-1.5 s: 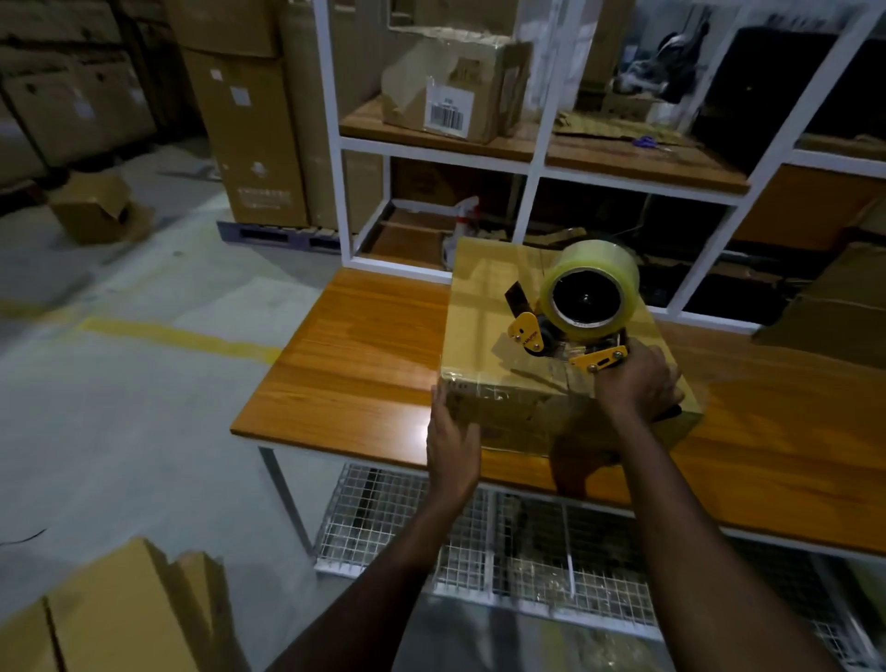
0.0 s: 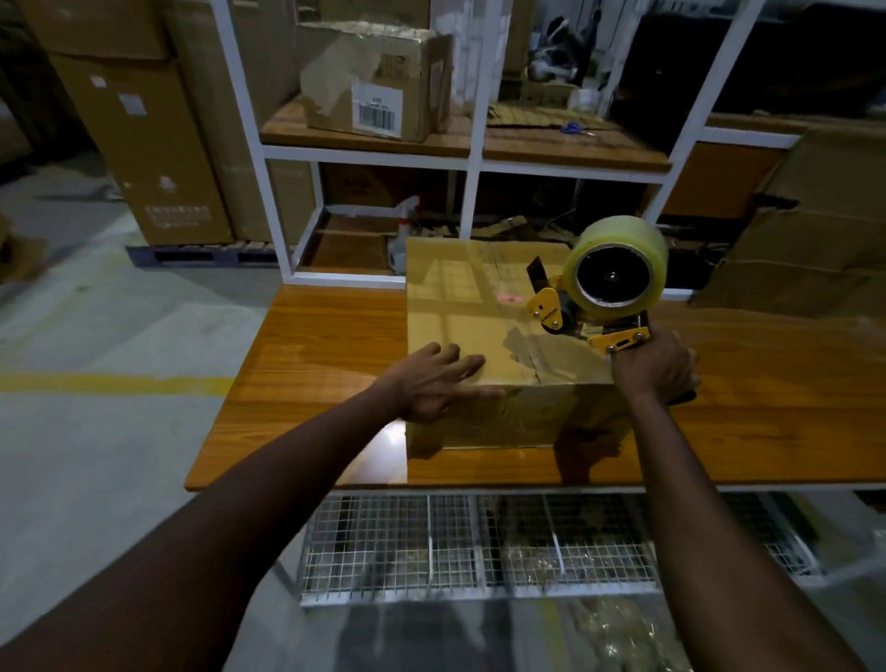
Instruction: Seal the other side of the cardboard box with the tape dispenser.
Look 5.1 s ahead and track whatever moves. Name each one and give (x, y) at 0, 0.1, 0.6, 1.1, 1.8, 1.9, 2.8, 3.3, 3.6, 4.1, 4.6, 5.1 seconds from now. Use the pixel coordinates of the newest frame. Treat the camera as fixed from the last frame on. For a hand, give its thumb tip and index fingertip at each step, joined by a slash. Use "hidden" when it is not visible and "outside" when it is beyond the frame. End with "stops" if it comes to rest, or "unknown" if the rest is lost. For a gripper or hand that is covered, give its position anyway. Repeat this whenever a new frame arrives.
cardboard box with pink sticker: (505, 339) (507, 340) (513, 332) (526, 328) (583, 333) (583, 335) (589, 334) (591, 338) (562, 345) (496, 364) (395, 381) (410, 369)
yellow tape dispenser with tape roll: (601, 294) (617, 294) (678, 309) (739, 315) (749, 285) (747, 286) (745, 293) (752, 293) (721, 278) (565, 260) (564, 273) (606, 272)
left hand: (460, 408)/(503, 374) (461, 414)/(505, 381) (521, 423)/(569, 372) (583, 414)/(628, 373) (688, 375)/(635, 349) (671, 377)/(632, 351) (637, 395)/(628, 359) (647, 378)/(632, 360) (640, 387)/(590, 359) (439, 447)/(449, 388) (446, 405)/(400, 372) (536, 395)/(482, 351)
right hand: (628, 333)/(632, 340) (643, 335)/(647, 342) (702, 354)/(702, 360) (762, 357)/(762, 365) (775, 324)/(774, 329) (774, 323)/(772, 327) (773, 327)/(771, 331) (780, 325)/(777, 333) (744, 312)/(742, 318) (604, 293)/(600, 291) (593, 302)/(594, 310) (635, 301)/(635, 310)

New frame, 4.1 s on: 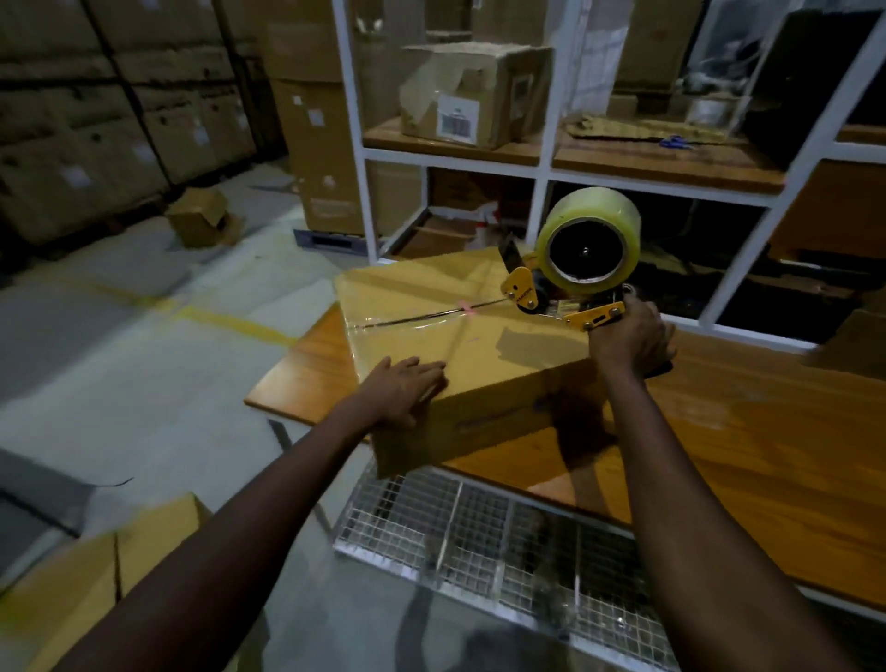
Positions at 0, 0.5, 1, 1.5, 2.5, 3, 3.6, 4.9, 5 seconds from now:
cardboard box with pink sticker: (471, 349) (375, 341) (395, 337) (420, 353) (361, 335) (361, 335) (361, 335) (349, 319) (354, 318)
yellow tape dispenser with tape roll: (577, 267) (574, 280) (624, 287) (487, 274) (365, 237) (356, 252) (360, 302) (364, 328) (365, 327)
left hand: (418, 416)/(443, 369) (431, 380)/(406, 346) (525, 396)/(488, 345) (391, 425)/(413, 368) (323, 302)/(343, 316) (312, 316)/(315, 323) (283, 359)/(276, 365) (313, 407)/(307, 369) (312, 415)/(305, 380)
right hand: (612, 307)/(614, 305) (599, 314)/(600, 323) (651, 322)/(652, 333) (532, 306)/(530, 301) (402, 266)/(408, 272) (389, 285)/(392, 290) (393, 318)/(396, 318) (401, 333)/(407, 333) (401, 333)/(406, 332)

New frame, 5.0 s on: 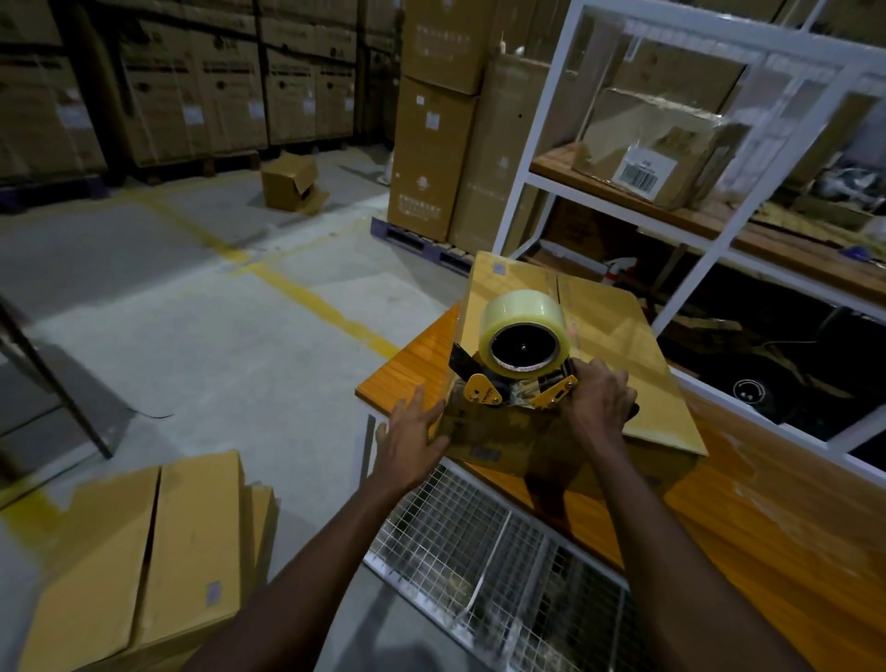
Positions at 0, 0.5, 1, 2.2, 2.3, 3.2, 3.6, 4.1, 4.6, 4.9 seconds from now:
cardboard box with pink sticker: (570, 363) (574, 363) (594, 374) (716, 395) (723, 398) (747, 419) (755, 426) (788, 433) (773, 425) (739, 421)
yellow tape dispenser with tape roll: (523, 360) (521, 362) (577, 382) (641, 403) (642, 403) (719, 428) (734, 445) (758, 477) (731, 485) (745, 500)
left hand: (449, 436)/(443, 395) (473, 417)/(458, 352) (463, 417)/(451, 389) (601, 438)/(551, 384) (605, 446)/(556, 389) (642, 474)/(626, 413) (677, 472)/(654, 413) (715, 487)/(665, 418) (724, 498)/(665, 421) (698, 488)/(664, 420)
right hand: (564, 379)/(568, 379) (564, 378)/(570, 381) (621, 402)/(630, 397) (701, 419)/(704, 421) (699, 422)/(704, 424) (778, 466)/(778, 456) (780, 479)/(785, 476) (795, 511)/(798, 505) (746, 534)/(749, 538) (751, 557)/(759, 560)

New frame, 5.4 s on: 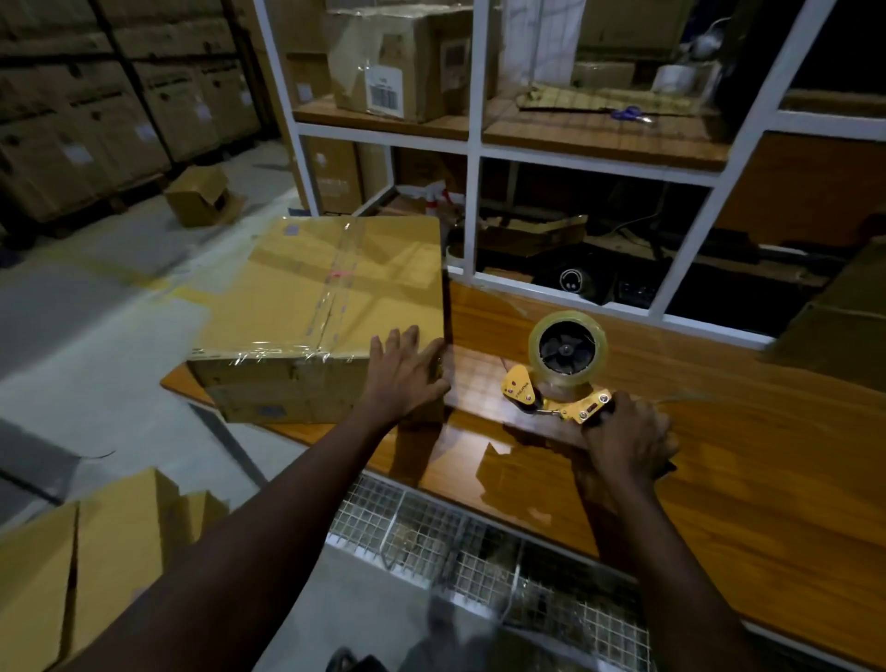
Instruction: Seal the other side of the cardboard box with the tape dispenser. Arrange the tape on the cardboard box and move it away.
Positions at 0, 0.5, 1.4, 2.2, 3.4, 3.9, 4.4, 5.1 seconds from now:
cardboard box with pink sticker: (327, 316) (325, 314) (303, 308) (288, 313) (290, 313) (294, 311) (298, 309) (311, 306)
yellow tape dispenser with tape roll: (562, 376) (579, 424) (592, 427) stops
left hand: (449, 377)/(437, 336) (457, 385)/(446, 352) (217, 362)/(230, 349) (205, 413)/(175, 364) (193, 367)/(173, 358) (215, 366)/(208, 320) (226, 356)/(250, 330) (238, 357)/(250, 334)
right hand: (592, 425)/(611, 413) (594, 472)/(616, 458) (279, 357)/(304, 323) (249, 354)/(275, 326) (243, 355)/(275, 327) (260, 362)/(280, 339) (278, 362)/(274, 331) (288, 325)/(301, 311)

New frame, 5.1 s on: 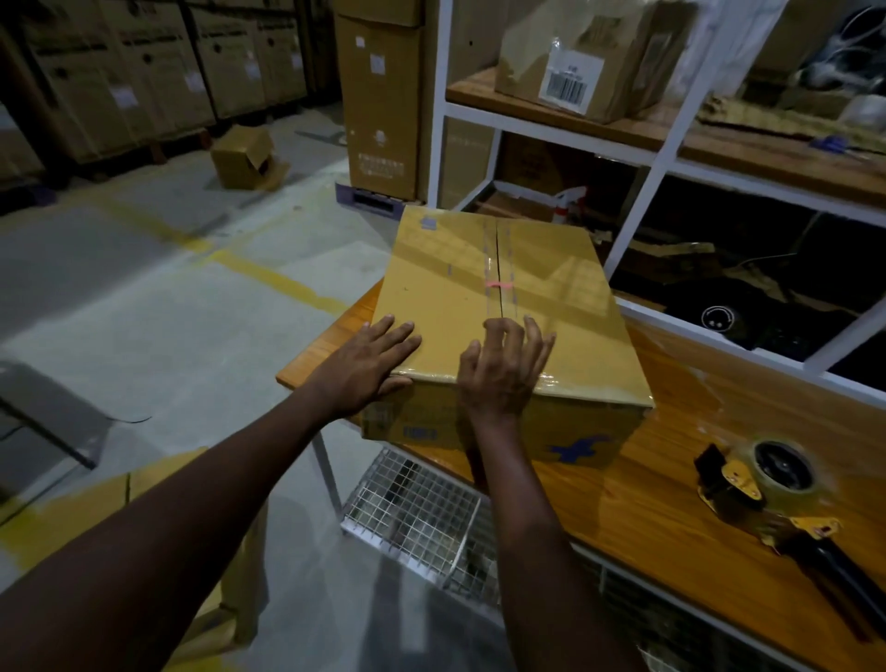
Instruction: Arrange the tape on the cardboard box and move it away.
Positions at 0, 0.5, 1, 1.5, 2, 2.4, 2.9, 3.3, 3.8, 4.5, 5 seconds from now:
cardboard box with pink sticker: (501, 326) (507, 327) (514, 325) (531, 331) (547, 333) (554, 338) (549, 337) (528, 336) (504, 337) (499, 369) (877, 376)
left hand: (416, 376)/(410, 345) (418, 385)/(406, 345) (482, 387)/(475, 351) (592, 402)/(579, 355) (633, 406)/(614, 361) (625, 405)/(608, 359) (591, 399)/(566, 350) (508, 387)/(475, 322) (390, 373)/(388, 339) (396, 459)/(394, 392) (615, 468)/(629, 404)
right hand: (477, 345)/(487, 329) (557, 372)/(565, 371) (562, 383)/(580, 376) (663, 360)/(647, 338) (642, 409)/(632, 395) (633, 410)/(636, 396) (624, 406)/(634, 393) (623, 405)/(635, 379) (616, 412)/(645, 386) (565, 484)/(611, 432) (879, 573)/outside

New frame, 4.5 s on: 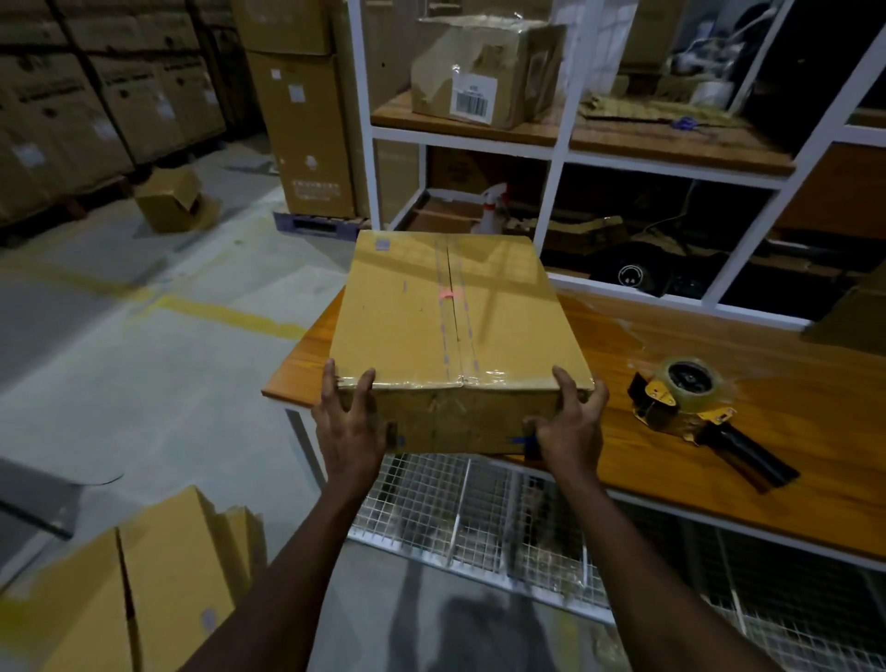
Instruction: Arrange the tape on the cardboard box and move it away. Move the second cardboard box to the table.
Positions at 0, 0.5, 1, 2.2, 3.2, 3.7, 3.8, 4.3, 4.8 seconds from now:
cardboard box with pink sticker: (454, 335) (691, 279) outside outside hidden hidden hidden hidden hidden
cardboard box with untaped flaps: (131, 589) (131, 589) (131, 589) (131, 589) (131, 589) (131, 589) (131, 589) (53, 609) outside
left hand: (385, 429)/(373, 372) (550, 386)/(547, 333) outside (729, 408)/(692, 332) (7, 627)/outside (76, 661)/(49, 654) (84, 650)/(52, 643) (95, 636)/(57, 624) outside
right hand: (524, 420)/(551, 370) (739, 421)/(786, 371) outside (782, 387)/(853, 351) (115, 538)/(134, 511) (167, 593)/(186, 565) (163, 593)/(174, 553) (159, 587)/(180, 549) (57, 494)/(79, 463)

